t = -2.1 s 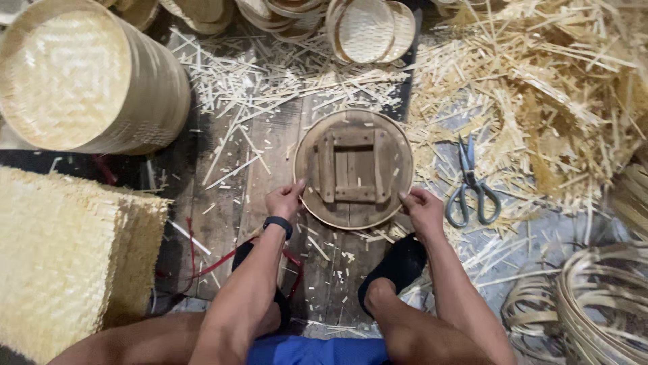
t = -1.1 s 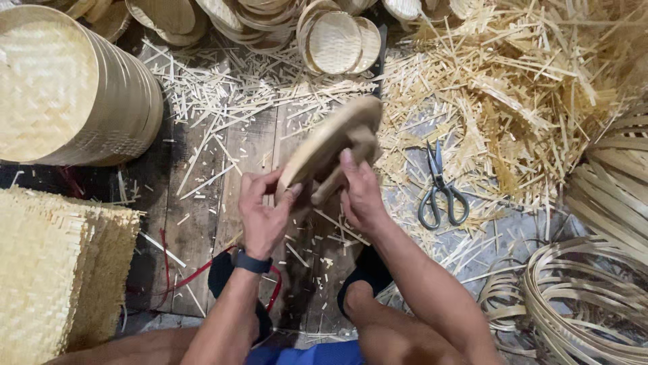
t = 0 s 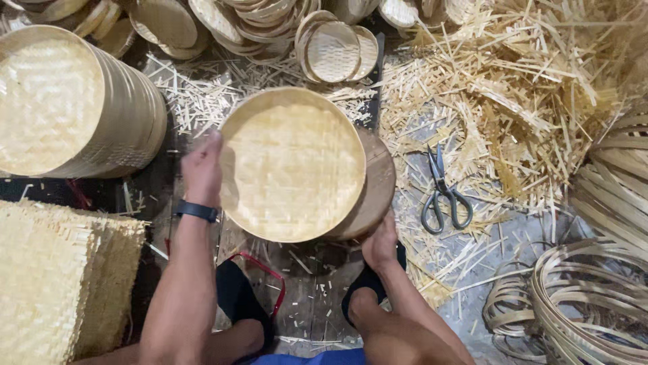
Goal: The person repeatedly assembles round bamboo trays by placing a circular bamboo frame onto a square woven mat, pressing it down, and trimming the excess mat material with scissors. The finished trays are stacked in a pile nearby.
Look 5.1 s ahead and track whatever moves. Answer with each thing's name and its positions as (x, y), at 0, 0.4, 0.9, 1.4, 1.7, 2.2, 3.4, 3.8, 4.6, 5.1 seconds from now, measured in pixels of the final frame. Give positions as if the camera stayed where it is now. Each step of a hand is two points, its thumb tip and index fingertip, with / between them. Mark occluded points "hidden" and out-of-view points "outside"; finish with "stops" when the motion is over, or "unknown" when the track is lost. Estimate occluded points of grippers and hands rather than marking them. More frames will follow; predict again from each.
round wooden mold: (373, 188) (305, 185) stops
round woven bamboo tray: (291, 164) (332, 200) (341, 204) (339, 197) (332, 190) (22, 69) (27, 108) stops
square woven bamboo mat: (38, 289) (38, 289) (38, 289) (38, 289) (38, 289) (38, 289) (0, 298) outside (335, 178) (340, 173)
left hand: (216, 135)/(221, 142) (282, 153)/(285, 159) (300, 148)/(299, 163) (329, 174)/(321, 151) (355, 269)/(366, 237) (98, 146)/(116, 131) (87, 295)/(30, 282) outside (319, 232)/(316, 222) (271, 183)/(261, 181)
right hand: (388, 211)/(374, 196) (404, 193)/(413, 187) (404, 150)/(405, 152) (416, 183)/(419, 181) (395, 236)/(396, 232) (389, 226)/(391, 221) (387, 221)/(390, 219) (357, 215)/(353, 231) (385, 196)/(387, 192) (365, 197)/(392, 174)

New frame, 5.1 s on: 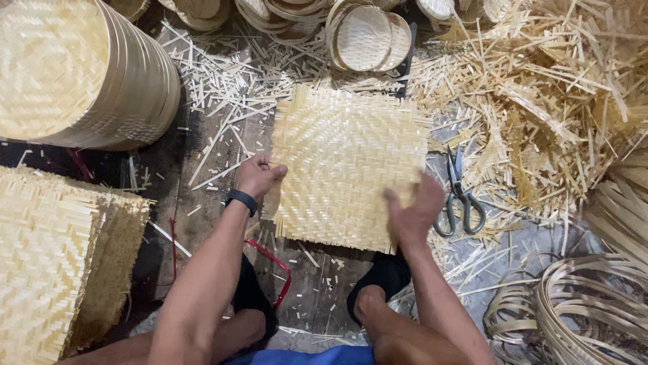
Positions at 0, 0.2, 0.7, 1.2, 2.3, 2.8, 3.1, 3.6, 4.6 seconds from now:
square woven bamboo mat: (349, 167) (349, 167) (375, 166) (346, 163) (345, 159) (331, 154) (329, 150) (327, 157) (331, 161)
left hand: (285, 170)/(273, 167) (284, 170)/(271, 167) (339, 221)/(339, 214) (285, 172)/(274, 159) (287, 166)/(274, 155) (326, 223)/(335, 178) (323, 216)/(333, 176) (325, 230)/(333, 180) (326, 233)/(333, 182)
right hand: (386, 194)/(417, 174) (339, 208)/(346, 177) (343, 206)/(352, 176) (334, 207)/(342, 176) (335, 205)/(346, 174) (342, 194)/(349, 168) (375, 156)/(393, 128) outside outside

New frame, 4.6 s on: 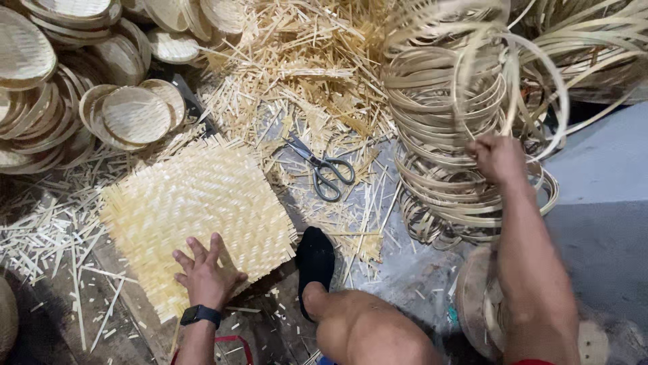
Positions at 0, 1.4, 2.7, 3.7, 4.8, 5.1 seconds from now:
square woven bamboo mat: (197, 223) (217, 209) stops
thin bamboo hoop: (511, 96) (187, 215) (175, 211) (206, 223) (208, 219) (208, 216)
left hand: (248, 279)/(217, 236) (45, 254)/(103, 246) (73, 263)/(98, 280) (154, 259)/(141, 256) (163, 259)/(155, 256) (161, 261)/(155, 262)
right hand: (483, 141)/(479, 135) (240, 122)/(250, 158) (248, 128)/(243, 161) (256, 191)/(254, 178) (256, 183)/(259, 175) (256, 181)/(259, 177)

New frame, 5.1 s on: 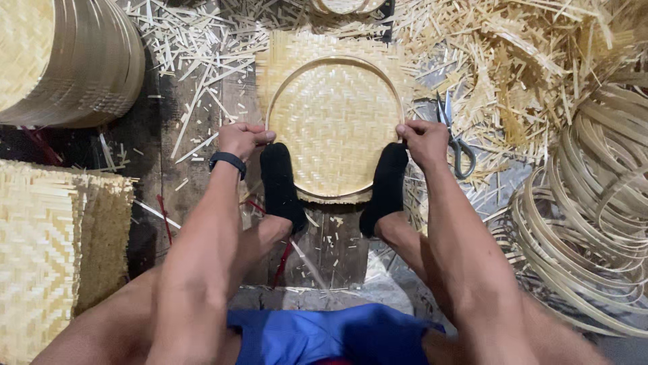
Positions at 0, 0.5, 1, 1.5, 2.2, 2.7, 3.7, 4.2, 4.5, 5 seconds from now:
square woven bamboo mat: (335, 122) (341, 126) (341, 124) (336, 130) (339, 127) (346, 134) (347, 137) (355, 134) (357, 120) (347, 121)
thin bamboo hoop: (335, 127) (347, 134) (352, 125) (350, 128) (349, 126) (361, 127) (359, 129) (357, 134) (359, 125) (348, 130)
left hand: (271, 135)/(264, 132) (351, 79)/(350, 55) (361, 53)/(361, 45) (369, 43)/(354, 55) (362, 52)/(345, 70) (312, 62)/(305, 64) (302, 70)/(300, 91) (295, 74)/(297, 103) (298, 89)/(278, 89) (275, 130)/(265, 123)
right hand: (401, 127)/(403, 126) (311, 202)/(315, 161) (318, 186)/(321, 152) (383, 53)/(380, 64) (414, 74)/(401, 97) (330, 42)/(347, 64) (328, 43)/(341, 51) (316, 192)/(312, 164) (325, 190)/(319, 166) (445, 164)/(450, 148)

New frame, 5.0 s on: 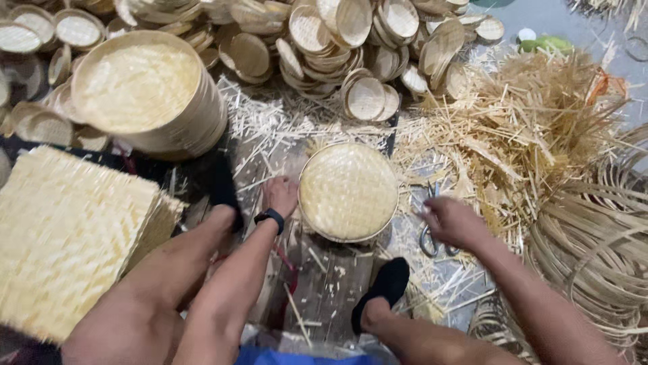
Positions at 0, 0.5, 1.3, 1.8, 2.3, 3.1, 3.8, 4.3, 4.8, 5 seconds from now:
round wooden mold: hidden hidden (343, 200) (358, 199) (358, 209) (353, 202) (363, 202) (361, 202) (356, 204) (356, 204)
square woven bamboo mat: (348, 191) (339, 190) (339, 246) (355, 260) (358, 163) (320, 161) (346, 150) (366, 146) (379, 153) (379, 154)
thin bamboo hoop: (348, 193) (340, 193) (342, 202) (357, 203) (357, 211) (353, 203) (362, 202) (361, 203) (356, 205) (356, 205)
dark-handled metal scissors: (430, 225) (430, 225) (430, 225) (430, 225) (441, 222) (405, 223) (420, 221) (423, 221) (417, 221) (409, 211)
left hand: (293, 183)/(286, 178) (284, 162)/(285, 168) (333, 207)/(298, 191) (336, 213)/(342, 184) (378, 207)/(347, 182) (381, 217)/(375, 185) (378, 228)/(389, 192) (372, 230)/(393, 202) (384, 218)/(360, 186) (390, 219)/(367, 190)
right hand: (419, 214)/(424, 206) (396, 189)/(387, 202) (365, 201)/(378, 179) (371, 209)/(376, 182) (438, 239)/(458, 231) (410, 231)/(424, 229) (430, 232)/(436, 230) (430, 222)/(442, 221) (426, 225)/(437, 227) (413, 216)/(428, 229)

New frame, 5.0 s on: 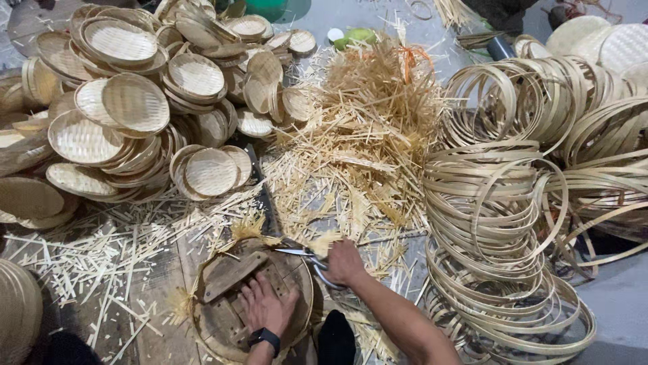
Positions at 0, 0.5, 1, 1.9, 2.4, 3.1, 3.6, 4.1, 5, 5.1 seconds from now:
square woven bamboo mat: (246, 229) (273, 233) (208, 263) (182, 315) (187, 286) (211, 262) (223, 249) (244, 243) (278, 235) (281, 237)
left hand: (295, 289)/(256, 273) (294, 310)/(263, 279) (290, 324)/(270, 283) (265, 334)/(265, 290) (290, 307)/(258, 271) (290, 328)/(272, 280) (281, 335)/(277, 283) (299, 292)/(259, 282) (297, 316)/(272, 278) (296, 317)/(272, 280)
right hand: (316, 268)/(338, 269) (337, 267)/(342, 257) (335, 263)/(344, 256) (329, 256)/(336, 250) (332, 266)/(339, 261) (314, 272)/(325, 252) (313, 264)/(329, 260) (322, 271)/(331, 252) (335, 262)/(340, 260) (332, 264)/(341, 257)

